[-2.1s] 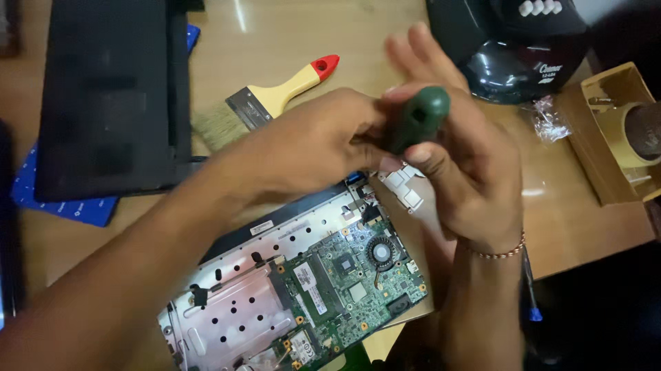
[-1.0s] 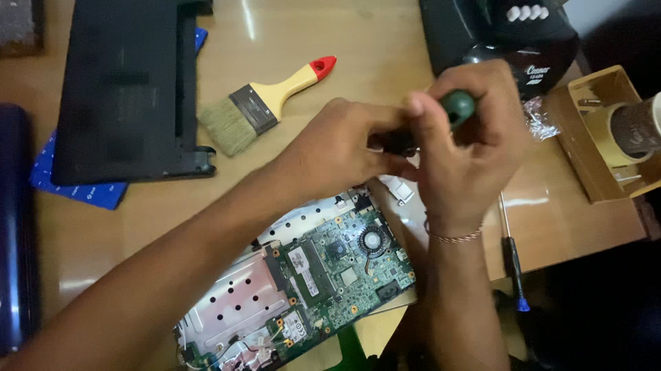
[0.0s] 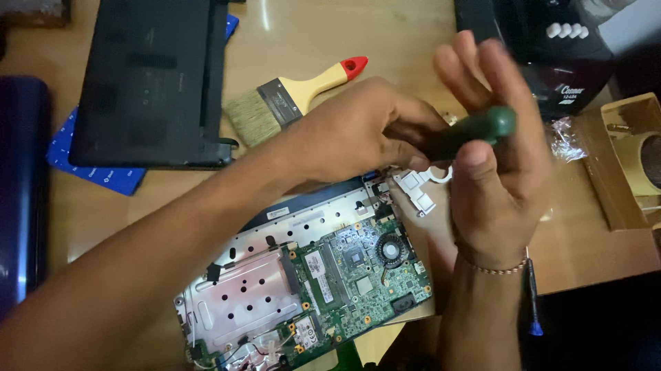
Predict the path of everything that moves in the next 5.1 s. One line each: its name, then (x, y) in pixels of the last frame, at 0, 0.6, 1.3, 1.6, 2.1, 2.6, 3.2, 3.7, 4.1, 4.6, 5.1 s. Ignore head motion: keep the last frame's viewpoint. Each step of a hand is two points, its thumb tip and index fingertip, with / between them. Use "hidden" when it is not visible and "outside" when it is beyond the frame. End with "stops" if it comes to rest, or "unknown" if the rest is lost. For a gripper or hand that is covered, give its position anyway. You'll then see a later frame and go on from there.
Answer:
green-handled screwdriver: (446, 142) (415, 125) (429, 129) (434, 137) (427, 135) (445, 139) (454, 139) (447, 134) (440, 128) (464, 139) (545, 168)
left hand: (432, 176)/(460, 153) (453, 183)/(466, 117) (425, 161)/(444, 132) (453, 181)/(433, 155) (404, 150)/(443, 116) (445, 190)/(432, 139) (442, 184)/(456, 145) (446, 177)/(454, 147) (444, 182)/(445, 144) (428, 162)/(454, 117) (363, 203)/(373, 176)
right hand: (471, 157)/(489, 61) (432, 144)/(483, 100) (466, 128)/(504, 74) (435, 149)/(491, 90) (467, 126)/(511, 73) (444, 151)/(494, 95) (451, 139)/(487, 90) (455, 135)/(500, 89) (463, 139)/(505, 82) (485, 128)/(527, 84) (633, 175)/(648, 113)

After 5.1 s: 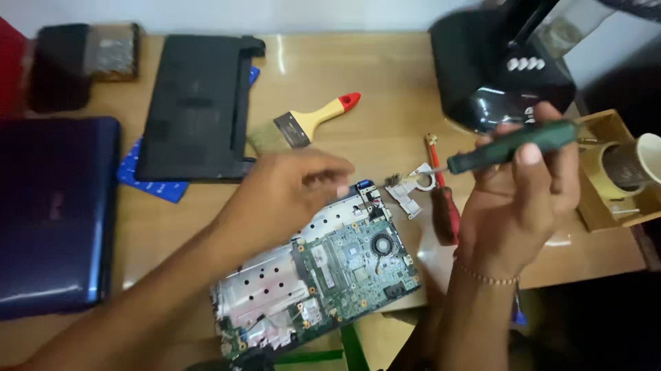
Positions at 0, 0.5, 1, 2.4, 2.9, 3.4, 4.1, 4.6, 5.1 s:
green-handled screwdriver: (477, 159) (531, 316) outside outside outside outside (578, 293) (517, 362) (460, 307)
open laptop with exposed motherboard: (314, 271) (314, 271) (314, 271) (314, 271) (314, 271) (314, 271) (314, 271) (314, 271) (298, 263)
left hand: (346, 190)/(355, 173) outside/(365, 364) outside outside outside outside (347, 354)/(334, 293) (347, 342)/(360, 252) (342, 349)/(366, 260)
right hand: (525, 156)/(543, 116) (625, 348)/(623, 261) outside outside outside outside (581, 333)/(587, 318) outside (436, 337)/(440, 315)

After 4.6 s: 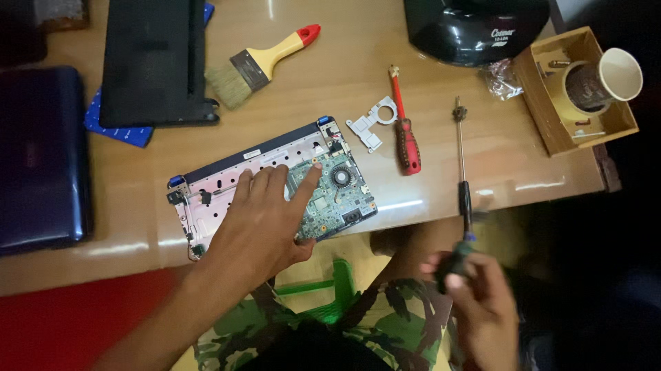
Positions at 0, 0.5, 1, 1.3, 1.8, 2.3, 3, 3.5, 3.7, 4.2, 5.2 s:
green-handled screwdriver: (458, 260) (409, 217) (394, 198) (398, 196) (421, 217) (403, 224) (397, 222) (384, 230) (379, 230) (376, 230) (393, 230)
open laptop with exposed motherboard: (272, 193) (265, 190) (258, 194) (262, 193) (269, 198) (277, 191) (272, 193) (268, 196) (270, 194) (276, 197) (281, 190)
left hand: (311, 253)/(315, 173) (309, 260)/(324, 182) (309, 255)/(318, 187) (315, 256)/(319, 184) (290, 266)/(315, 205) (333, 195)/(332, 145) (335, 203)/(344, 148) (330, 199)/(338, 154) (333, 199)/(337, 155) (334, 194)/(336, 160) (338, 227)/(344, 173)
right hand: (451, 285)/(454, 269) (387, 243)/(392, 226) (369, 215)/(379, 216) (371, 213)/(383, 216) (417, 226)/(414, 223) (399, 228)/(392, 221) (391, 222)/(386, 230) (377, 240)/(379, 225) (374, 240)/(379, 226) (375, 241)/(378, 225) (391, 243)/(390, 224)

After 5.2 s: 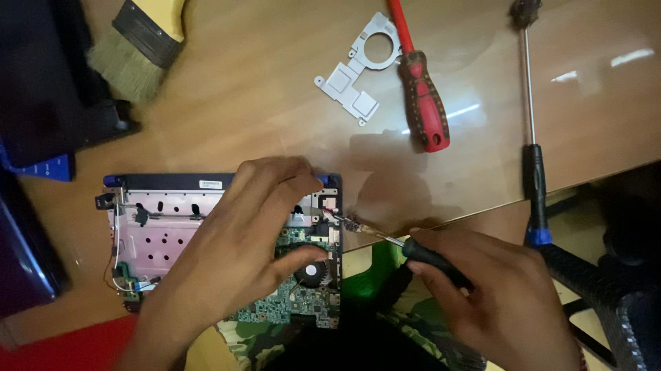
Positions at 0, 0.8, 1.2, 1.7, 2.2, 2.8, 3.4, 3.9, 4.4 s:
green-handled screwdriver: (418, 251) (405, 249) (413, 250) (432, 235) (418, 236) (424, 235) (408, 238) (412, 229) (416, 222)
left hand: (331, 266)/(322, 187) (323, 261)/(313, 190) (318, 259)/(311, 186) (316, 261)/(308, 180) (318, 263)/(311, 181) (318, 260)/(310, 180) (318, 256)/(308, 179) (320, 255)/(307, 180) (313, 259)/(301, 186)
right hand: (416, 273)/(412, 241) (400, 269)/(400, 242) (413, 269)/(406, 240) (430, 255)/(427, 224) (413, 257)/(409, 226) (419, 255)/(416, 226) (400, 257)/(407, 233) (400, 249)/(404, 221) (409, 242)/(409, 213)

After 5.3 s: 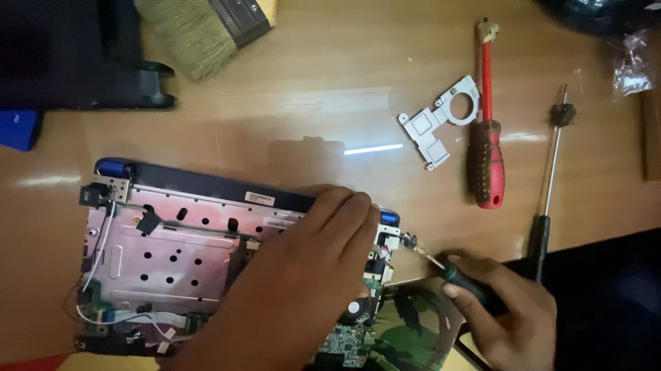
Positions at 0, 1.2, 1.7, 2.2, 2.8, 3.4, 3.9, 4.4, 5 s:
green-handled screwdriver: (458, 277) (445, 264) (459, 273) (450, 298) outside outside (383, 360) (372, 355) (369, 355)
open laptop with exposed motherboard: (233, 270) (222, 282) (230, 296) (246, 328) outside outside (254, 281) (239, 268) (225, 267)
left hand: (360, 294)/(375, 215) (305, 237)/(299, 200) (325, 269)/(293, 211) (319, 313)/(312, 230) outside/(227, 294) outside/(211, 304) (270, 241)/(227, 196) (279, 206)/(261, 148) (286, 217)/(237, 172)
right hand: (447, 291)/(451, 269) (447, 280)/(441, 267) (466, 282)/(440, 274) (460, 315)/(438, 298) outside outside outside/(374, 352) (371, 368)/(365, 347) (366, 367)/(349, 349)

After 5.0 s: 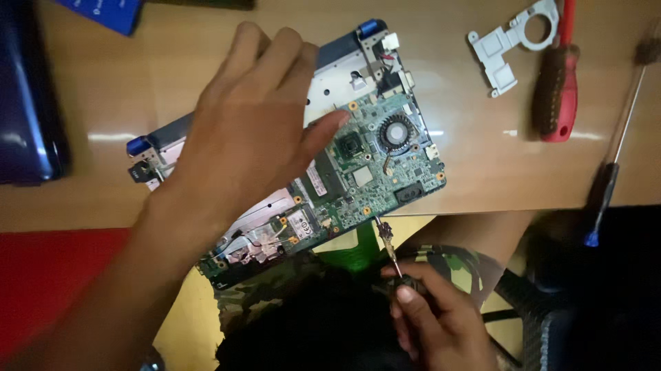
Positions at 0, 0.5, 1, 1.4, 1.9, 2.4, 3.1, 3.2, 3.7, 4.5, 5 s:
green-handled screwdriver: (404, 282) (389, 255) (406, 271) (409, 262) (394, 247) (398, 246) (399, 248) (402, 249) (398, 250) (489, 252) (467, 139)
open laptop with exposed motherboard: (289, 157) (287, 161) (288, 162) (285, 167) (274, 166) (277, 167) (272, 169) (274, 169) (270, 167) (279, 165) (284, 166)
left hand: (348, 118)/(311, 63) (336, 102)/(307, 79) (303, 98)/(318, 54) (318, 100)/(319, 64) (246, 133)/(264, 88) (259, 158)/(263, 139) (250, 145)/(260, 133) (250, 146)/(259, 133) (256, 152)/(265, 133) (253, 155)/(276, 133) (239, 177)/(278, 140)
right hand: (401, 291)/(384, 277) (384, 263)/(376, 247) (402, 276)/(389, 259) (406, 267)/(394, 253) (393, 255)/(384, 237) (395, 254)/(387, 239) (396, 255)/(389, 240) (397, 256)/(389, 241) (392, 256)/(382, 243) (475, 269)/(465, 241) (454, 151)/(447, 141)

